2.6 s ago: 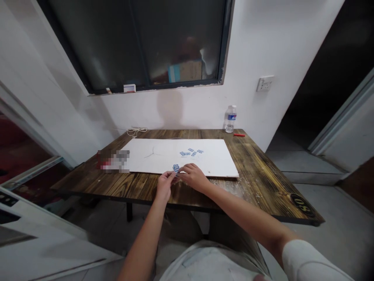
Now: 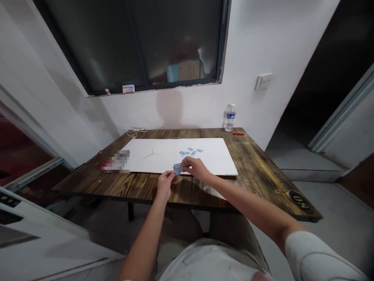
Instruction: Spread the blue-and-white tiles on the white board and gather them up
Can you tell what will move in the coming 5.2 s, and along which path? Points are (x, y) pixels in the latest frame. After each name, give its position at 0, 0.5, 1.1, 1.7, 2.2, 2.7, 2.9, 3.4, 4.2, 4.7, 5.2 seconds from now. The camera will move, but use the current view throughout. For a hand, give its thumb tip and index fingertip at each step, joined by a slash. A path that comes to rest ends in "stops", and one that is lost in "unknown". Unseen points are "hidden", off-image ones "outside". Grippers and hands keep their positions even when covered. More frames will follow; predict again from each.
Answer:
blue-and-white tile: hidden hidden hidden hidden (205, 152) (209, 163) (213, 169) (220, 175) (188, 175) (185, 172) hidden
left hand: (177, 172)/(175, 173) (179, 173)/(177, 175) (181, 174)/(179, 175) (179, 174)/(178, 175) (180, 174)/(179, 176) (180, 174)/(178, 176) (180, 174)/(178, 175) (180, 173)/(178, 175) (181, 174)/(180, 176) (182, 175)/(180, 178) (183, 177)/(180, 177)
right hand: (180, 169)/(181, 166) (179, 174)/(181, 170) (181, 176)/(185, 174) (204, 149)/(203, 147) (206, 153)/(205, 151) (211, 164)/(209, 164) (214, 173)/(212, 170) (221, 177)/(218, 178) (186, 171)/(191, 174) (181, 173)/(185, 170) (181, 170)/(183, 171)

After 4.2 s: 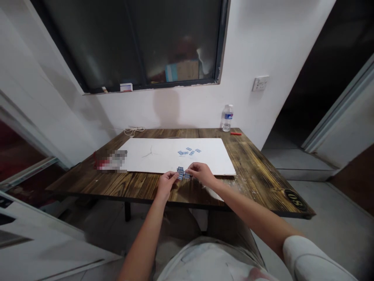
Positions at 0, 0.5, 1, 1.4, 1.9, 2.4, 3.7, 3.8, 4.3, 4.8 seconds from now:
blue-and-white tile: (198, 151) (198, 151) (198, 151) (198, 151) (198, 154) (209, 164) (195, 172) (188, 173) (182, 176) hidden
right hand: (185, 170)/(189, 173) (180, 172)/(184, 170) (180, 170)/(182, 171) (200, 150)/(197, 148) (201, 155)/(198, 154) (213, 172)/(208, 163) (202, 175)/(197, 175) (196, 178)/(190, 178) (184, 182)/(179, 182) (186, 181)/(178, 179)

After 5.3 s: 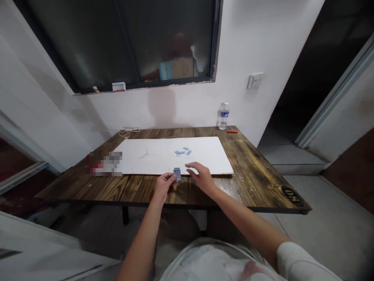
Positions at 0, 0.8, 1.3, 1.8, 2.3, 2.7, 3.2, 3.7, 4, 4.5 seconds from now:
blue-and-white tile: (189, 152) (189, 152) (186, 154) (187, 153) (186, 153) (187, 152) (187, 151) (174, 169) (176, 172) hidden
right hand: (188, 170)/(184, 165) (189, 155)/(189, 153) (189, 155)/(188, 156) (190, 156)/(189, 155) (190, 155)/(188, 155) (191, 156)/(189, 155) (191, 153)/(185, 152) (175, 171)/(172, 173) (176, 175)/(172, 175) (178, 172)/(172, 170)

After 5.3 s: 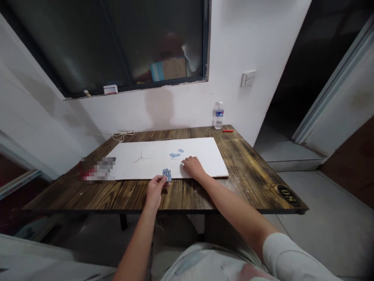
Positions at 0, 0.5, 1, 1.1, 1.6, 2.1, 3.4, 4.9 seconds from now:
stack of blue-and-white tiles: (167, 175) (168, 175) (167, 174) (167, 174) (169, 174) (173, 161) (173, 159) (175, 157)
left hand: (168, 177)/(165, 178) (168, 177)/(165, 178) (169, 177)/(165, 178) (168, 177)/(165, 178) (169, 176)/(166, 177) (175, 162)/(171, 163) (175, 159)/(172, 160) (176, 159)/(174, 160)
right hand: (184, 165)/(182, 164) (186, 168)/(187, 170) (189, 167)/(184, 165) (189, 166)/(183, 164) (188, 161)/(184, 161) (186, 158)/(187, 157) (190, 169)/(187, 162) (184, 161)/(184, 162)

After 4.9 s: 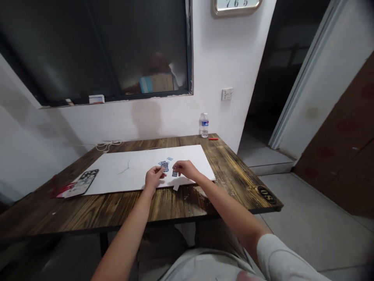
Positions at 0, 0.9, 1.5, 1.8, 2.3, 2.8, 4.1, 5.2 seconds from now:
stack of blue-and-white tiles: (164, 166) (169, 169) (167, 169) (165, 169) (163, 166) (157, 164) (155, 165) (161, 167)
blue-and-white tile: (176, 187) (176, 187) (177, 187) (172, 170) (165, 166) hidden hidden hidden
blue-and-white tile: (167, 164) (167, 164) (167, 164) (167, 164) (167, 164) (167, 164) (169, 176) (174, 185)
left hand: (166, 167)/(163, 169) (171, 172)/(167, 173) (169, 170)/(165, 171) (167, 170)/(163, 171) (165, 169)/(162, 169) (158, 166)/(155, 167) (155, 166)/(153, 167) (162, 168)/(160, 168)
right hand: (174, 170)/(174, 170) (172, 173)/(176, 172) (178, 186)/(179, 184) (173, 171)/(174, 171) (167, 170)/(163, 171) (173, 158)/(169, 154) (168, 187)/(171, 178) (174, 185)/(173, 185)

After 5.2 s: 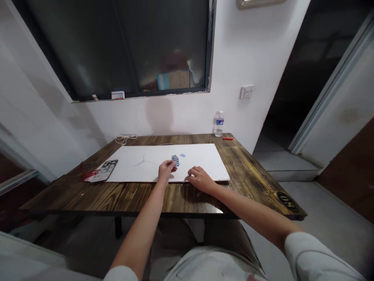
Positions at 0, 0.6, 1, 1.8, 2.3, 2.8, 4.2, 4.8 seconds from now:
stack of blue-and-white tiles: (175, 161) (185, 166) (182, 164) (166, 159) (168, 159) (169, 159) (186, 166) (167, 159)
blue-and-white tile: (187, 180) (186, 171) hidden hidden hidden hidden hidden hidden
blue-and-white tile: hidden hidden hidden (179, 167) (183, 178) (183, 179) (188, 171) hidden
left hand: (176, 162)/(174, 162) (185, 169)/(183, 169) (183, 166)/(179, 166) (167, 160)/(165, 161) (168, 159)/(166, 160) (170, 160)/(167, 161) (187, 169)/(183, 169) (168, 159)/(165, 161)
right hand: (187, 180)/(186, 180) (190, 172)/(186, 170) (190, 171)/(183, 167) (176, 172)/(175, 166) (184, 186)/(181, 178) (184, 183)/(182, 179) (188, 168)/(191, 173) (180, 164)/(177, 160)

